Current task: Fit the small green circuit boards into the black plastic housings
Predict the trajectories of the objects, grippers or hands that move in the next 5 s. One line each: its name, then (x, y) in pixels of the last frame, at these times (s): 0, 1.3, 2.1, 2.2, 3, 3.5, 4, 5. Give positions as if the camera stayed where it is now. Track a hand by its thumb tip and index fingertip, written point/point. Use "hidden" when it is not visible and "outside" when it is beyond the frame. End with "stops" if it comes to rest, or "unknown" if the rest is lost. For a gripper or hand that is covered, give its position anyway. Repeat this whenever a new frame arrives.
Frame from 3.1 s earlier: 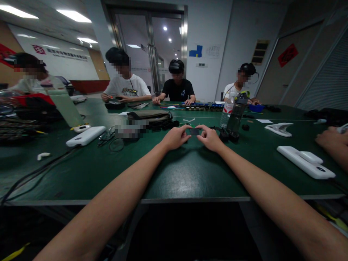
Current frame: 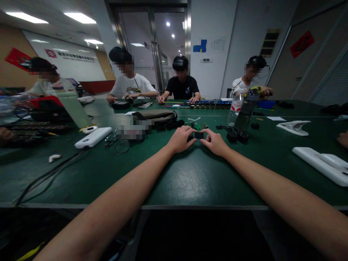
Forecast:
left hand: (196, 140)/(196, 134) (196, 138)/(196, 133) (198, 136)/(197, 131) (199, 135)/(198, 131) (199, 135)/(196, 130) (199, 134)/(197, 131) (203, 143)/(205, 138) (201, 138)/(201, 139)
right hand: (200, 141)/(199, 134) (199, 138)/(198, 134) (199, 138)/(197, 132) (199, 138)/(197, 132) (199, 136)/(195, 131) (207, 131)/(203, 130) (216, 122)/(217, 128) (206, 136)/(206, 136)

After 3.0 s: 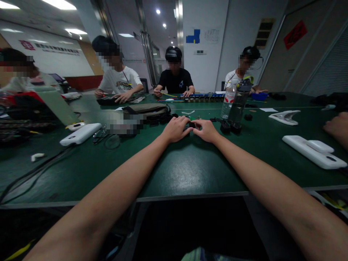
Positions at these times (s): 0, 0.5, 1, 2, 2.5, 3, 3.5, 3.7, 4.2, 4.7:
flat black plastic lid: hidden hidden (200, 136) (197, 130) (195, 125) (192, 123) stops
left hand: (192, 128)/(190, 123) (192, 127)/(190, 124) (197, 136)/(198, 131) (194, 131)/(194, 132) (192, 126)/(194, 122) (190, 128)/(191, 121) stops
right hand: (192, 130)/(189, 124) (200, 123)/(196, 123) (209, 114)/(210, 120) (199, 129)/(199, 129) (195, 127)/(197, 131) stops

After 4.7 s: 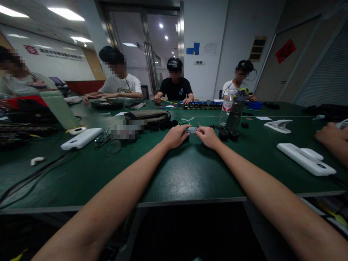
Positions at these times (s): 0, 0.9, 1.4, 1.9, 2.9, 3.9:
left hand: (189, 135)/(192, 127) (190, 135)/(193, 128) (190, 136)/(193, 129) (190, 136)/(193, 128) (191, 134)/(192, 127) (190, 132)/(188, 135)
right hand: (196, 132)/(199, 137) (198, 128)/(199, 135) (198, 129)/(198, 134) (198, 130)/(198, 134) (193, 134)/(191, 128) (192, 132)/(195, 139)

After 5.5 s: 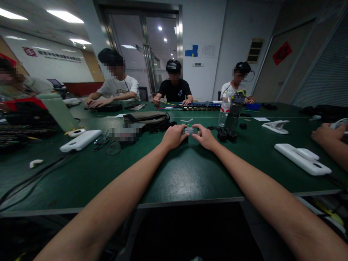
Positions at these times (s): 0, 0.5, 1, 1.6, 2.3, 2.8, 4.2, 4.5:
right hand: (192, 135)/(190, 128) (193, 134)/(191, 129) (193, 135)/(191, 128) (193, 136)/(191, 130) (192, 133)/(193, 137) (194, 133)/(194, 136) (194, 132)/(195, 133) (194, 132)/(194, 133)

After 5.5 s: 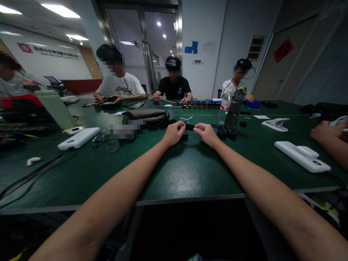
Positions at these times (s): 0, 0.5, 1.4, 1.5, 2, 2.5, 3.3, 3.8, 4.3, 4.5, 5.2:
left hand: (185, 127)/(186, 129) (184, 127)/(185, 128) (185, 125)/(185, 126) (185, 126)/(185, 126) (186, 127)/(186, 126) (186, 127)/(186, 125) (186, 127)/(186, 126) (187, 127)/(186, 126) (186, 127)/(186, 126) (186, 127)/(185, 126) (181, 140)/(185, 130)

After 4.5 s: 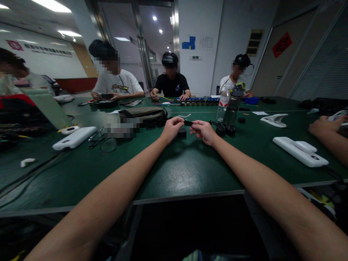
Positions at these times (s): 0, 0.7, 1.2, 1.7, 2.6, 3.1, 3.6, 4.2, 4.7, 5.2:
black plastic housing: (182, 133) (182, 132) (183, 134) (185, 131) (184, 131) (184, 132) (187, 131) (190, 132) (187, 134) (185, 137)
flat black plastic lid: (188, 123) (190, 129) (193, 134) (195, 134) (195, 134) hidden hidden hidden hidden hidden
left hand: (184, 124)/(183, 124) (179, 138)/(183, 127) (180, 138)/(182, 132) (183, 137)/(182, 130) (183, 137)/(184, 129) (180, 137)/(187, 130) (185, 136)/(187, 128) (178, 137)/(173, 132) (180, 136)/(179, 129) (181, 132)/(180, 124)
right hand: (191, 127)/(192, 124) (191, 126)/(192, 128) (193, 129)/(193, 132) (193, 130)/(195, 133) (194, 130)/(192, 132) (195, 135)/(189, 134) (188, 138)/(186, 128) (190, 137)/(189, 130) (187, 138)/(186, 131) (187, 140)/(182, 134)

